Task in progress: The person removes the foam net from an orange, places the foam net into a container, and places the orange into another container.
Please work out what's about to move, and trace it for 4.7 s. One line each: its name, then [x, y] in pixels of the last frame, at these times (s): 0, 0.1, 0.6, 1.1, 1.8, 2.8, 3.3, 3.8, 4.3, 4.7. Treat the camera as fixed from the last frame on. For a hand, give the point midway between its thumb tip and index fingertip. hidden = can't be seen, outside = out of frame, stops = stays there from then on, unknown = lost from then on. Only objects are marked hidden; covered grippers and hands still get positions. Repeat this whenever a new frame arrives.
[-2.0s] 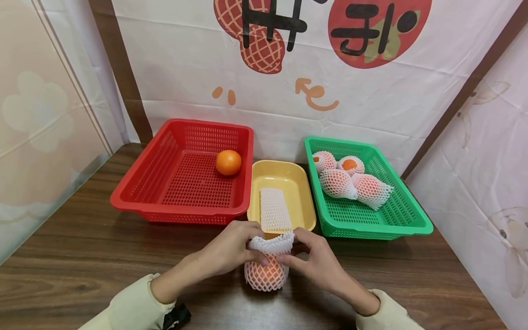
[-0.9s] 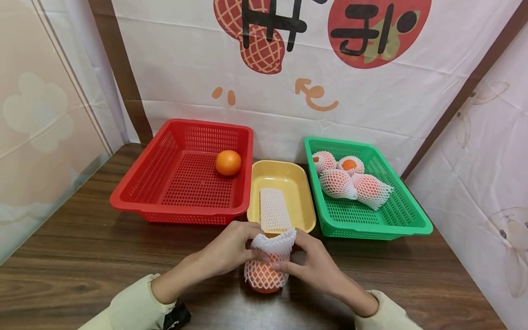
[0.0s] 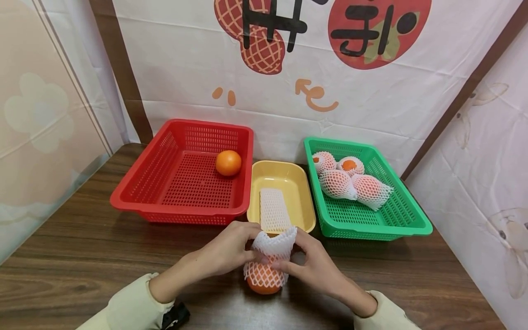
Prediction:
white foam net: [269, 258] [269, 259] [271, 258] [270, 257] [272, 256] [273, 251] [275, 247] [274, 244] [276, 243] [277, 240]

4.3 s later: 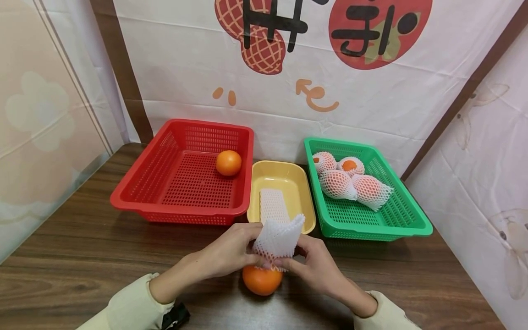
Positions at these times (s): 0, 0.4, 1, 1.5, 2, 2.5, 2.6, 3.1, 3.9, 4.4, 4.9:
orange: [262, 275] [262, 275] [259, 276] [260, 275] [264, 275] [264, 274] [265, 273] [264, 276] [262, 275] [235, 214] [205, 172]
white foam net: [276, 243] [277, 240] [279, 239] [277, 235] [290, 215] [295, 196] [292, 196] [275, 195] [271, 206] stops
left hand: [262, 257] [261, 253] [261, 257] [262, 253] [263, 264] [265, 270] [268, 269] [263, 274] [260, 275] [232, 215] [199, 172]
right hand: [264, 254] [263, 256] [263, 255] [264, 252] [278, 231] [288, 212] [288, 210] [275, 197] [299, 190] [324, 187] [333, 180]

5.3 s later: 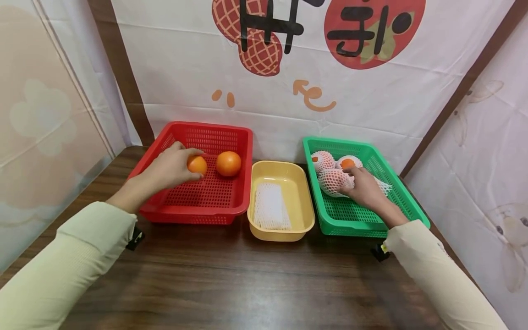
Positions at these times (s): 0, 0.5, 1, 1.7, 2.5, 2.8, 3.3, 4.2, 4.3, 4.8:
orange: [195, 168] [188, 179] [186, 180] [188, 184] stops
orange in white foam net: [334, 182] [335, 183] [333, 183] [334, 185] [333, 186] [336, 182] [333, 177] [283, 253] [282, 255] [270, 258]
left hand: [192, 165] [187, 177] [186, 179] [190, 178] [190, 170] [193, 155] [249, 188] [279, 254] [278, 256] [261, 252]
right hand: [331, 179] [326, 181] [325, 184] [325, 184] [322, 185] [327, 178] [325, 172] [270, 244] [268, 247] [267, 250]

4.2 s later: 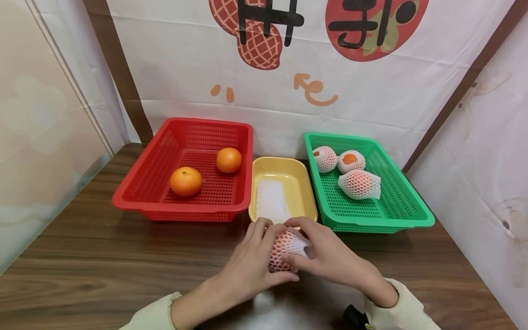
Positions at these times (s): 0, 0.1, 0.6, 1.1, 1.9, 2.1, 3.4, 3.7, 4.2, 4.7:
orange in white foam net: [285, 251] [283, 254] [270, 257] [269, 259] stops
left hand: [281, 252] [280, 254] [262, 250] [261, 250] [260, 254] [260, 253] [262, 255] [262, 257] [256, 249] [263, 255]
right hand: [271, 242] [270, 245] [268, 248] [268, 250] stops

